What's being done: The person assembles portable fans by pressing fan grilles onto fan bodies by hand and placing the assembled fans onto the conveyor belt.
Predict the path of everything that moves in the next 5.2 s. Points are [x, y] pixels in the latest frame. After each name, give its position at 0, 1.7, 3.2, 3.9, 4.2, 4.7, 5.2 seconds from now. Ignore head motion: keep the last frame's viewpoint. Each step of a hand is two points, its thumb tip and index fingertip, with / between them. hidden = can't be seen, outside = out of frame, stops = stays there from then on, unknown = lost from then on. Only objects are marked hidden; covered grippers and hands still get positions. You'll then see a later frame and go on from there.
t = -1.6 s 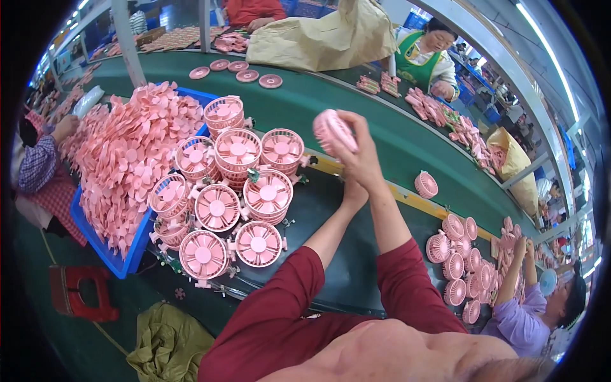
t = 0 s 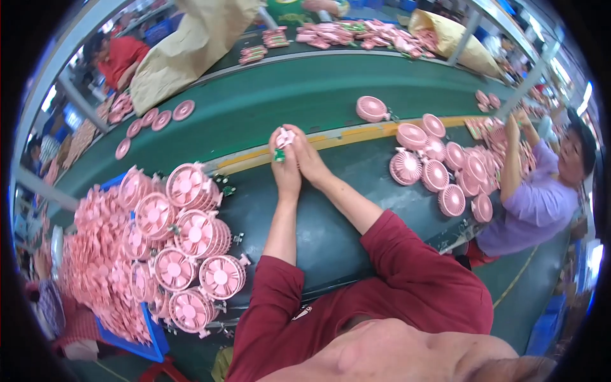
pink round portable fan head: [284, 142] [396, 73] [385, 194] stops
left hand: [286, 143]/[279, 130] [294, 148]/[294, 141] [324, 162]/[322, 156] stops
right hand: [293, 137]/[284, 127] [315, 122]/[316, 119] [337, 133]/[337, 131] stops

